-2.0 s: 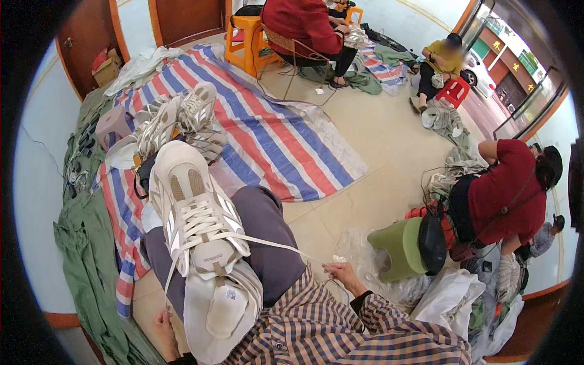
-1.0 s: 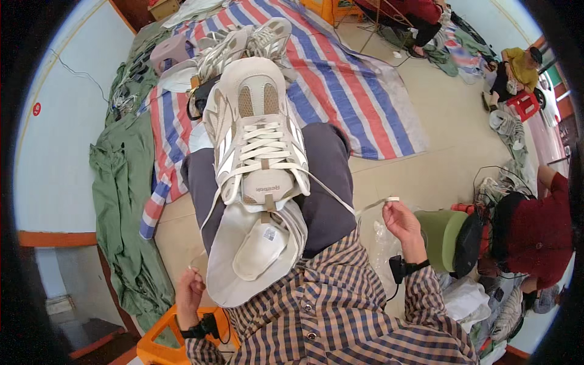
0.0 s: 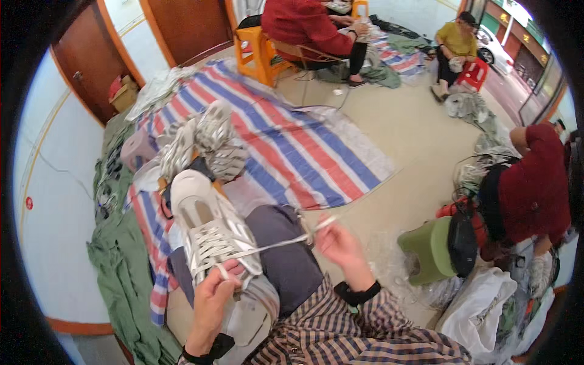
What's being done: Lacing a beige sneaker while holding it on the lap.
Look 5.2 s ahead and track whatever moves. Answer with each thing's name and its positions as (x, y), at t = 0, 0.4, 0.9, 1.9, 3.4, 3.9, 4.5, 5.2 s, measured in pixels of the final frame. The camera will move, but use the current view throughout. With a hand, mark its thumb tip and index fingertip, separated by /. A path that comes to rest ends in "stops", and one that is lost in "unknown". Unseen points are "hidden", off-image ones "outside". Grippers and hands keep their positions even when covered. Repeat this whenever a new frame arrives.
beige sneaker upper: (212, 239) (217, 232) (216, 228) (218, 231) (223, 233) (225, 229) (218, 230) (217, 232)
white shoelace: (217, 254) (222, 244) (225, 245) (229, 246) (231, 244) (232, 239) (225, 241) (224, 243)
left hand: (234, 281)/(239, 270) (235, 272)/(244, 270) (243, 270)/(250, 258) (246, 270)/(255, 264) (207, 256)/(204, 252) (218, 263)/(205, 259) (206, 264)/(196, 252) (206, 264)/(199, 254)
right hand: (335, 216)/(328, 211) (348, 262)/(351, 261) (280, 239)/(276, 230) (258, 239)/(257, 232) (266, 253)/(256, 243) (268, 251)/(263, 236) (266, 251)/(253, 235) (265, 253)/(251, 236)

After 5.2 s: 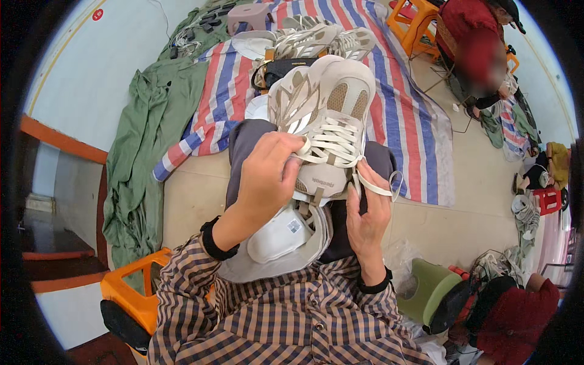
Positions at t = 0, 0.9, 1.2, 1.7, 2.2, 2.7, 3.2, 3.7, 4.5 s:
white shoelace: (330, 150) (338, 148) (346, 151) (337, 149) (330, 148) (328, 146) (322, 147) (331, 154) (336, 154)
left hand: (292, 157)/(298, 142) (304, 169)/(312, 158) (312, 178)/(320, 167) (335, 196)/(343, 180) (323, 184)/(332, 165) (325, 175)/(330, 167) (317, 179)/(316, 181) (344, 283)/(346, 278) (304, 173)/(306, 154)
right hand: (355, 187)/(361, 163) (358, 185)/(364, 162) (359, 187)/(366, 164) (358, 187)/(366, 165) (344, 189)/(355, 163) (342, 186)/(353, 161) (337, 201)/(345, 176) (305, 245)/(300, 206) (383, 237)/(371, 233)

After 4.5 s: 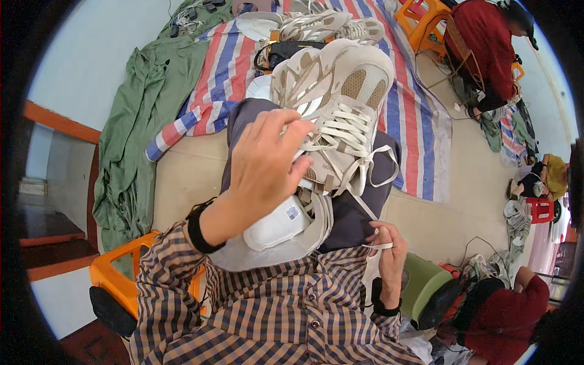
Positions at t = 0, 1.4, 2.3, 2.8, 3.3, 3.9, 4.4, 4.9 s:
left hand: (309, 157)/(313, 137) (339, 192)/(343, 168) (348, 177)/(356, 173) (300, 268)/(304, 271) (247, 263)/(255, 271) (181, 235)/(191, 245) (189, 227)/(196, 234) (197, 219)/(205, 225)
right hand: (382, 229)/(370, 224) (394, 186)/(393, 177) (366, 164)/(371, 154) (391, 180)/(390, 175) (394, 175)/(395, 169) (377, 164)/(375, 156) (373, 162)/(374, 157) (378, 162)/(368, 164)

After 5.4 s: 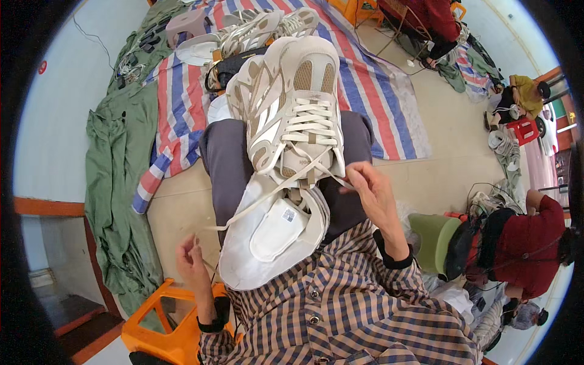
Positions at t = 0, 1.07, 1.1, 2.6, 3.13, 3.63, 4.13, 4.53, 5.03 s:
beige sneaker upper: (303, 114) (271, 125) (280, 124) (273, 115) (243, 117) (252, 115) (291, 119) stops
white shoelace: (308, 135) (263, 144) (273, 141) (265, 132) (234, 132) (247, 133) (290, 142) (292, 142) (295, 141)
left hand: (197, 246)/(196, 238) (232, 221)/(234, 200) (238, 217)/(239, 197) (148, 163)/(151, 170) (152, 208)/(161, 212) (169, 237)/(170, 234) (218, 208)/(224, 207) (224, 210)/(230, 208) (227, 209)/(231, 206)
right hand: (353, 171)/(347, 171) (287, 225)/(285, 220) (290, 223)/(288, 219) (440, 179)/(436, 171) (422, 188)/(423, 183) (410, 179)/(405, 174) (348, 167)/(346, 160) (343, 153)/(341, 148) (344, 156)/(342, 152)

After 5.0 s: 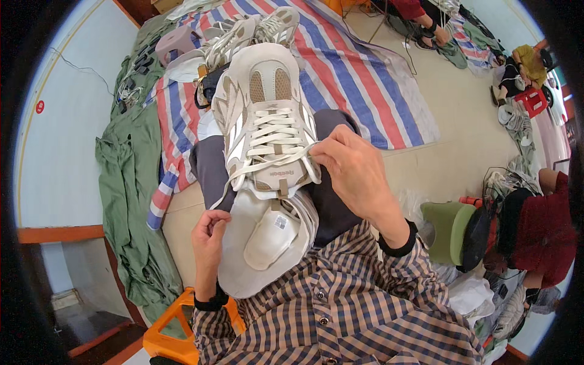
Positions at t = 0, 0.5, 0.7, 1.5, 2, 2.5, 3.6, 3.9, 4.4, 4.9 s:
beige sneaker upper: (272, 128) (271, 125) (275, 125) (278, 123) (274, 119) (271, 124) (288, 121) (283, 122) (278, 125) (278, 126)
white shoelace: (276, 149) (275, 147) (280, 147) (286, 143) (274, 139) (269, 142) (298, 140) (291, 139) (283, 142) (282, 142)
left hand: (223, 220)/(226, 217) (222, 220)/(227, 216) (224, 219)/(229, 217) (218, 212)/(222, 209) (235, 179)/(236, 156) (225, 164)/(229, 157) (225, 245)/(230, 244) (209, 227)/(213, 225) (248, 160)/(248, 155) (243, 161)/(240, 159)
right hand: (323, 158)/(321, 154) (314, 156)/(313, 152) (309, 171)/(314, 151) (324, 164)/(328, 153) (301, 168)/(310, 158) (297, 169)/(306, 158) (320, 164)/(324, 153) (324, 163)/(328, 153) stops

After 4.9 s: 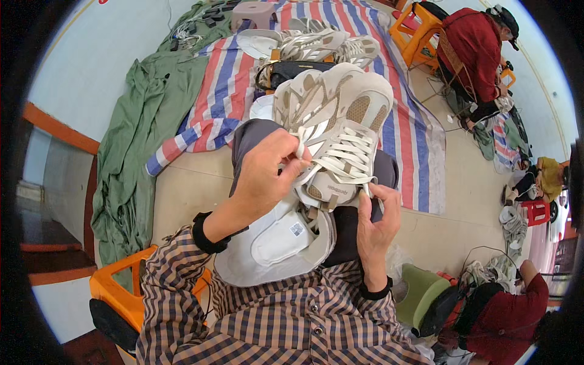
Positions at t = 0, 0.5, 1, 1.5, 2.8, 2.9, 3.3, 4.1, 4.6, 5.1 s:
beige sneaker upper: (347, 146) (348, 143) (339, 139) (329, 135) (339, 135) (339, 138) (319, 136) (342, 143) (347, 146) (353, 139)
white shoelace: (343, 162) (345, 159) (330, 149) (319, 149) (329, 149) (329, 150) (309, 151) (339, 163) (344, 164) (349, 155)
left hand: (303, 160)/(302, 157) (308, 163)/(307, 158) (277, 148)/(278, 147) (275, 146)/(270, 148) (301, 159)/(289, 156) (297, 157)/(287, 153) (261, 144)/(259, 140) (303, 155)/(301, 152) (306, 171)/(311, 162) (305, 169)/(308, 155)
right hand: (364, 196)/(374, 188) (363, 196)/(372, 189) (344, 192)/(359, 187) (335, 195)/(352, 188) (337, 187)/(350, 182) (338, 186)/(351, 181) (332, 184)/(347, 175) (352, 199)/(365, 188) (355, 202)/(368, 191) (367, 197)/(375, 184)

